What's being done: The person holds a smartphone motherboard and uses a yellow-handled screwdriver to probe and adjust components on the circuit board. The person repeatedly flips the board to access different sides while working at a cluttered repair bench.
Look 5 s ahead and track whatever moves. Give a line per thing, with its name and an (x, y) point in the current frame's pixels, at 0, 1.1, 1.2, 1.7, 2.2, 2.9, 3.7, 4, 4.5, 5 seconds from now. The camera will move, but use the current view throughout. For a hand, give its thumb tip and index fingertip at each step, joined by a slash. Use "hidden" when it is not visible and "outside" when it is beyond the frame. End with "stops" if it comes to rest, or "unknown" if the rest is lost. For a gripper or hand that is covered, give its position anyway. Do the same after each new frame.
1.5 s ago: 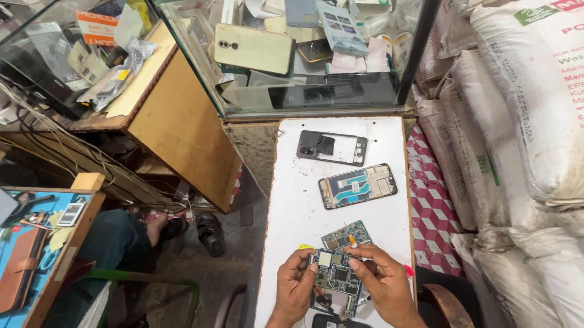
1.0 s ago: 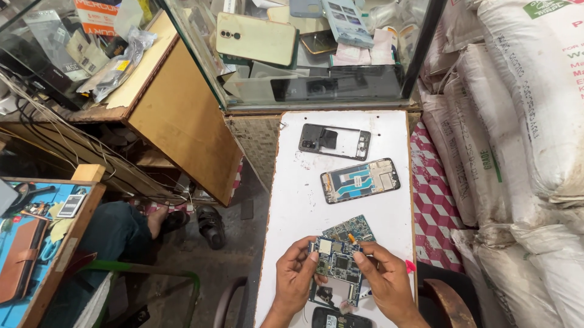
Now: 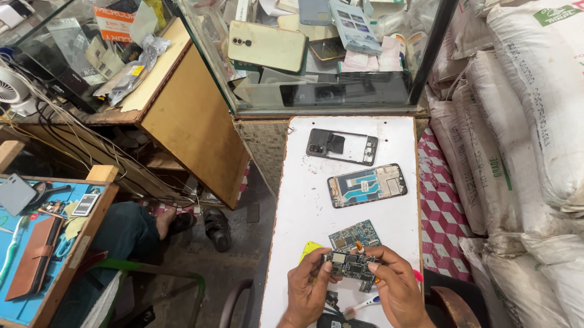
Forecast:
blue motherboard with white shield: (351, 266) (342, 258) (341, 257) (332, 248) (331, 250) (336, 253) (338, 252) (336, 250) (334, 244) (337, 248)
yellow-handled screwdriver: (360, 248) hidden hidden (374, 290) (378, 291) (378, 283) (378, 275) (379, 276) (378, 251) (380, 250)
left hand: (328, 264)/(331, 249) (314, 258)/(319, 248) (313, 257)/(319, 247) (302, 253)/(308, 241) (299, 254)/(307, 240) (302, 254)/(311, 243) (306, 255)/(311, 243) (306, 253)/(310, 243) (304, 256)/(304, 248) (308, 261)/(308, 252)
right hand: (373, 264)/(362, 255) (368, 264)/(359, 262) (368, 264)/(360, 259) (369, 267)/(356, 262) (369, 269)/(358, 263) (370, 275)/(360, 263) (367, 277)/(362, 261) (360, 276)/(361, 255) (367, 267)/(369, 255) (367, 264)/(370, 254)

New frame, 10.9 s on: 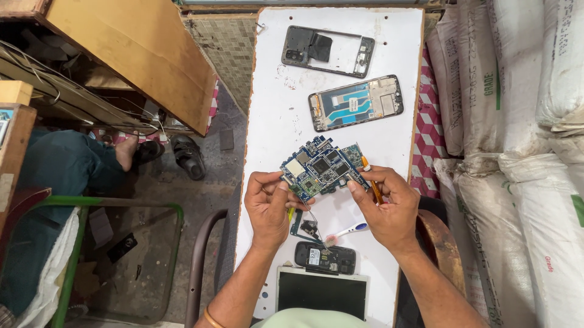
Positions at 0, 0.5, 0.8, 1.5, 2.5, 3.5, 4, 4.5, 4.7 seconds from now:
blue motherboard with white shield: (317, 169) (313, 170) (310, 172) (309, 172) (313, 181) (328, 197) (326, 196) (312, 172) (313, 172)
yellow-handled screwdriver: (374, 185) (372, 186) (370, 187) (369, 189) (361, 202) (352, 171) (347, 174) hidden hidden
left hand: (283, 182)/(281, 175) (290, 185)/(279, 174) (288, 186)/(275, 175) (287, 186)/(275, 175) (275, 177)/(284, 166) (293, 186)/(299, 177) (292, 186)/(298, 177) (274, 175)/(280, 165) (273, 176)/(280, 165)
right hand: (353, 185)/(360, 176) (350, 187)/(358, 178) (347, 189)/(356, 179) (345, 191)/(355, 181) (340, 198)/(344, 201) (357, 185)/(349, 182) (353, 190)/(347, 186) (352, 191)/(340, 189) (352, 191)/(340, 190)

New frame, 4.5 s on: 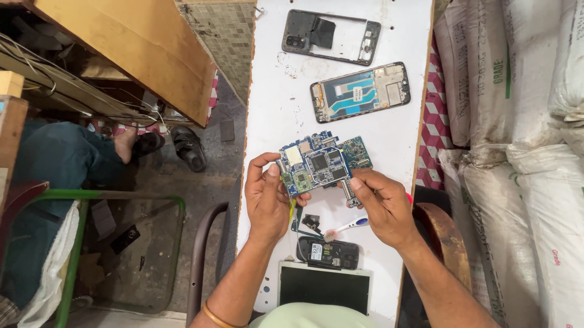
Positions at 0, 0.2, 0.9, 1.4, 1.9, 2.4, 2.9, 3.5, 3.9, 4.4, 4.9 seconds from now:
blue motherboard with white shield: (313, 164) (314, 164) (315, 166) (324, 158) (322, 159) (335, 145) (335, 145) (335, 142) (331, 145) (337, 144) (336, 142)
left hand: (273, 167)/(279, 156) (273, 168)/(280, 156) (275, 170)/(280, 156) (284, 175)/(284, 146) (285, 174)/(285, 145) (301, 179)/(293, 173) (297, 177)/(304, 177) (296, 177)/(306, 173) (296, 178)/(304, 175) (301, 178)/(308, 172) (302, 183)/(309, 170)
right hand: (354, 183)/(342, 181) (355, 183)/(341, 182) (356, 185)/(342, 182) (365, 178)/(345, 180) (364, 179)/(346, 180) (369, 178)/(355, 177) (370, 177)/(357, 175) (370, 173)/(353, 172) (366, 176)/(351, 177) (371, 174)/(354, 176) (373, 171)/(358, 173)

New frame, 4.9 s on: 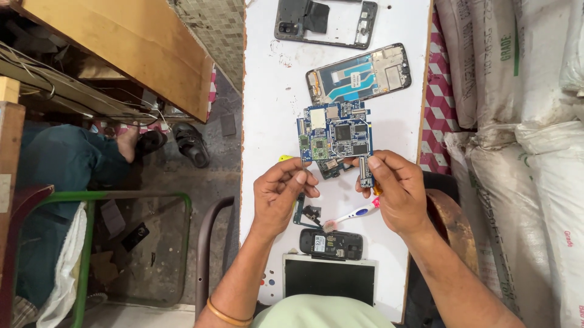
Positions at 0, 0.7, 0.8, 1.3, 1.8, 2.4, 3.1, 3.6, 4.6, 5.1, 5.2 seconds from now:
blue motherboard with white shield: (335, 132) (343, 126) (341, 127) (325, 145) (319, 150) (321, 154) (318, 158) stops
yellow-handled screwdriver: (376, 190) (378, 188) (378, 189) (369, 192) hidden hidden hidden hidden (366, 197) (364, 187) (364, 185)
left hand: (301, 177)/(307, 163) (305, 185)/(307, 159) (296, 180)/(304, 160) (296, 177)/(301, 172) (292, 178)/(294, 179) (287, 172)/(294, 162) (279, 168)/(291, 170) (278, 166)/(294, 164) (289, 171)/(299, 159) (301, 175)/(297, 154) (301, 176)/(296, 152)
right hand: (374, 160)/(359, 163) (384, 157)/(365, 160) (382, 158)/(365, 162) (363, 168)/(349, 168) (359, 176)/(346, 178) (345, 185)/(345, 180) (345, 185)/(341, 173) (349, 179)/(342, 179) (360, 172)/(346, 179) (353, 177)/(346, 180) (354, 178)/(346, 178)

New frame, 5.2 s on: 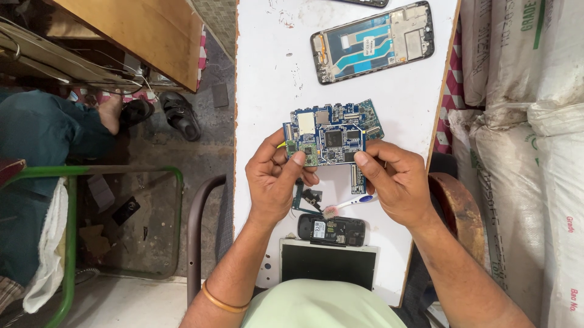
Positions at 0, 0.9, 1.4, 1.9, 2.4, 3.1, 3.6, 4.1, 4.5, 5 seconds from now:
blue motherboard with white shield: (325, 138) (318, 130) (317, 129) (312, 139) (310, 145) (312, 143) (313, 143) (316, 143) (313, 141) (320, 145)
yellow-handled screwdriver: (373, 167) (371, 147) (408, 158) (376, 172) (372, 177) (370, 181) (372, 179) (373, 176) (379, 172) (363, 183)
left hand: (301, 156)/(296, 128) (291, 152)/(290, 126) (290, 153)/(294, 138) (287, 150)/(275, 121) (293, 153)/(287, 114) (304, 153)/(286, 118) (305, 154)/(283, 117) (307, 156)/(287, 119) (305, 154)/(284, 116) (314, 159)/(293, 120)
right hand: (361, 158)/(352, 159) (378, 161)/(369, 155) (397, 159)/(382, 147) (358, 175)/(358, 160) (356, 173)/(356, 158) (352, 177)/(351, 162) (353, 174)/(352, 160) (356, 171)/(353, 160) (360, 164)/(358, 154) (347, 177)/(347, 163)

